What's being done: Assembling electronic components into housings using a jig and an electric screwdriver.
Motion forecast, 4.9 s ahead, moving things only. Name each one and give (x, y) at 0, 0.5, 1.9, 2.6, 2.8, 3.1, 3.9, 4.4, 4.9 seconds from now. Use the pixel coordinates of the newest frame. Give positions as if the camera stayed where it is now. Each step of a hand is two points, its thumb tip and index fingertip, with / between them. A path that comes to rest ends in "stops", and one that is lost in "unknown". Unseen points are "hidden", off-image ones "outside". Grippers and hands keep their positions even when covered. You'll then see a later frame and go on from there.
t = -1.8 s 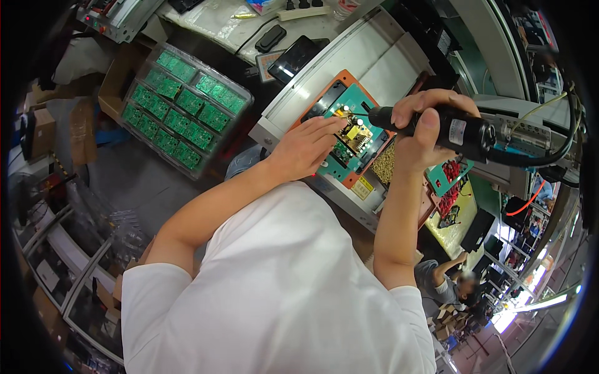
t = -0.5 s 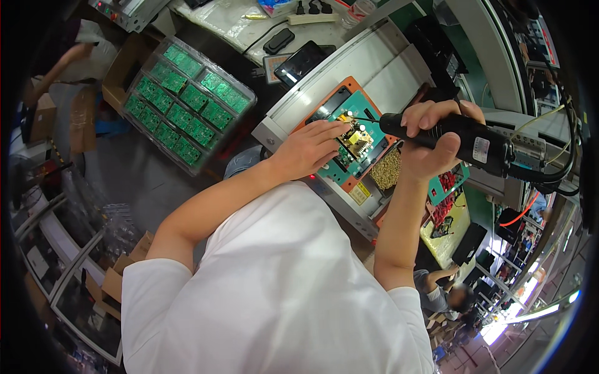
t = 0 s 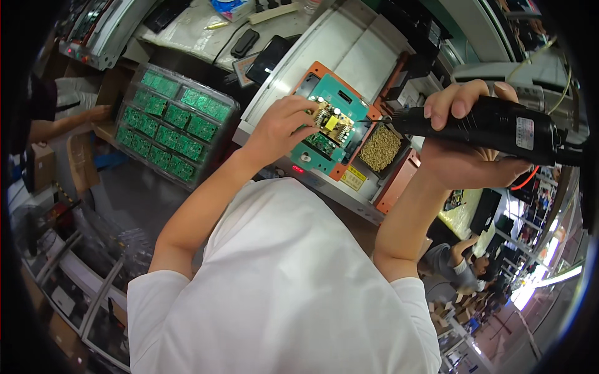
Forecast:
black electric screwdriver: (482, 124) (478, 164) (473, 179) (418, 167) (411, 172) (395, 198) (415, 173) (418, 168) (417, 163)
left hand: (314, 129)/(309, 123) (300, 127)/(297, 121) (329, 132)/(329, 124) (314, 125)/(312, 119) (316, 123)/(315, 117) (320, 122)/(320, 116) (322, 120)/(322, 114) (324, 119)/(324, 114) (327, 118)/(328, 113)
right hand: (533, 185)/(501, 75) (522, 219)/(513, 120) (520, 252)/(529, 166) (454, 212)/(426, 129) (446, 221)/(417, 144) (371, 208)/(385, 173) (445, 222)/(416, 147) (453, 214)/(420, 142) (436, 214)/(402, 146)

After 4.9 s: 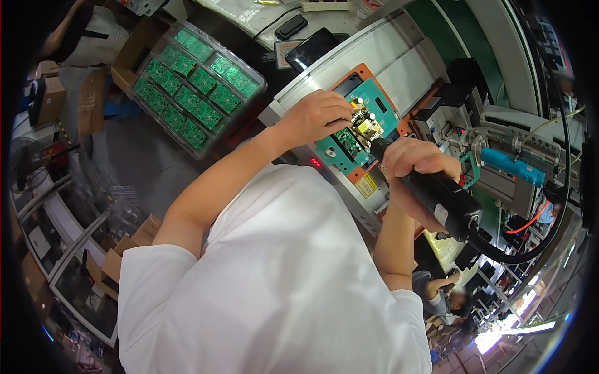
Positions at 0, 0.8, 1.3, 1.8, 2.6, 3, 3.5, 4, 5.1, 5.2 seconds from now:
black electric screwdriver: (431, 185) (430, 186) (439, 193) (467, 205) (357, 134) (363, 138) (360, 140) (370, 141) (357, 115) (406, 122)
left hand: (345, 123)/(348, 118) (345, 127)/(348, 122) (348, 130)/(355, 123) (336, 128)/(344, 123) (334, 128)/(346, 117) (338, 129)/(350, 121) (338, 128)/(352, 120) (336, 109)/(340, 102) (337, 105)/(348, 96) (337, 104)/(345, 97)
right hand: (438, 236)/(420, 166) (433, 218)/(431, 163) (460, 246)/(439, 174) (499, 248)/(483, 175) (354, 146)/(368, 125) (356, 148)/(372, 130) (357, 148)/(373, 131) (360, 149)/(378, 133) (358, 129)/(374, 110) (385, 130)/(407, 117)

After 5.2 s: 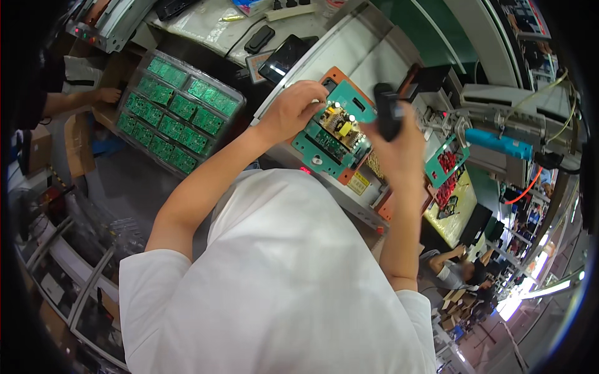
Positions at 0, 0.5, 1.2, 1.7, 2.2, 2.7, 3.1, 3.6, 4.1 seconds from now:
black electric screwdriver: (387, 112) (451, 195) (420, 170) (420, 175) (414, 177) (417, 177) (417, 182) stops
left hand: (317, 105)/(324, 97) (327, 128)/(328, 124) (332, 124)/(333, 120) (333, 125)/(336, 120) (336, 125)/(338, 120) stops
right hand: (368, 124)/(388, 106) (473, 228)/(489, 180) (417, 177)/(432, 143) (415, 182)/(429, 150) (398, 195)/(409, 158) (402, 189)/(416, 155) (406, 199)/(416, 159) (405, 201)/(416, 161) (398, 204)/(410, 165)

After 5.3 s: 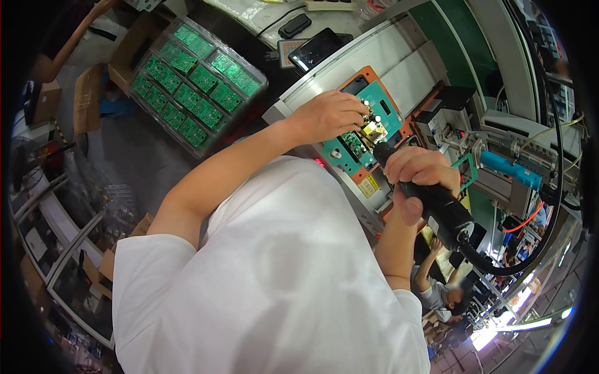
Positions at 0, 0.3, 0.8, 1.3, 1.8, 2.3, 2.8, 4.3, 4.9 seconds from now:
black electric screwdriver: (428, 194) (427, 196) (427, 188) (425, 185) (428, 186) (413, 162) (286, 38) (270, 20) (274, 14)
circuit board with yellow transformer: (370, 127) (370, 127) (370, 127) (370, 127) (370, 127) (343, 116) (323, 108) (390, 104) (388, 90)
right hand: (403, 214)/(419, 177) (403, 215)/(420, 179) (408, 205)/(422, 168) (409, 198)/(421, 164) (414, 201)/(426, 167) (388, 150)/(404, 137) (331, 136)/(350, 115) (410, 126)/(394, 112) (383, 108)/(394, 102)

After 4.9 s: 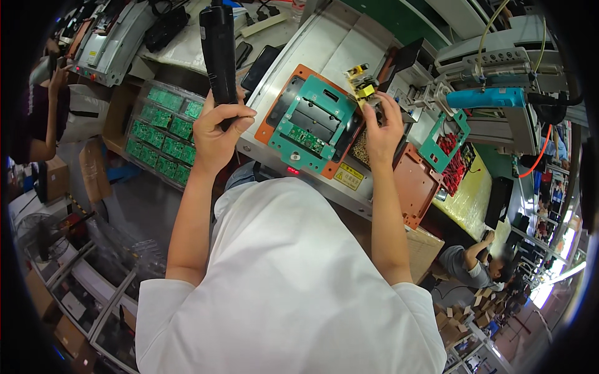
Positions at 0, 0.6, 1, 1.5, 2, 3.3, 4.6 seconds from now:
black electric screwdriver: (220, 58) (231, 63) (217, 66) (238, 59) (228, 62) (310, 79) (419, 133)
circuit board with yellow transformer: (362, 86) (351, 100) (367, 126) (317, 122) hidden hidden (337, 134)
left hand: (255, 121)/(252, 112) (262, 130)/(260, 121) (249, 129)/(247, 122) (265, 127)/(263, 118) (260, 129)/(258, 119) (325, 156)/(329, 146) (293, 165)/(296, 163)
right hand: (361, 106)/(372, 97) (360, 122)/(371, 108) (371, 145)/(381, 132) (328, 141)/(336, 123) unknown

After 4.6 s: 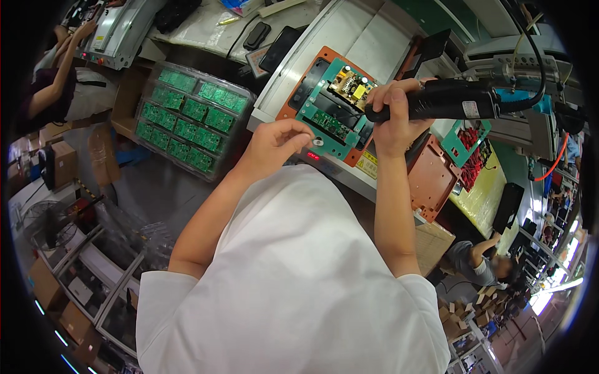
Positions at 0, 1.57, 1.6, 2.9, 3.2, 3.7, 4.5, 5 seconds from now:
black electric screwdriver: (435, 101) (506, 203) (508, 200) (458, 50) (467, 79) (468, 75) (421, 67) (527, 197)
left hand: (305, 139)/(309, 137) (307, 104)/(300, 98) (306, 104)/(300, 98) (300, 153)/(297, 148) (316, 145)/(315, 141) (327, 143)/(327, 138) (290, 146)/(285, 141) (311, 194)/(305, 186)
right hand: (395, 87)/(418, 74) (522, 239)/(571, 206) (525, 238)/(572, 205) (511, 80)/(457, 2) (508, 83)/(476, 36) (517, 84)/(489, 39) (441, 65)/(428, 16) unknown

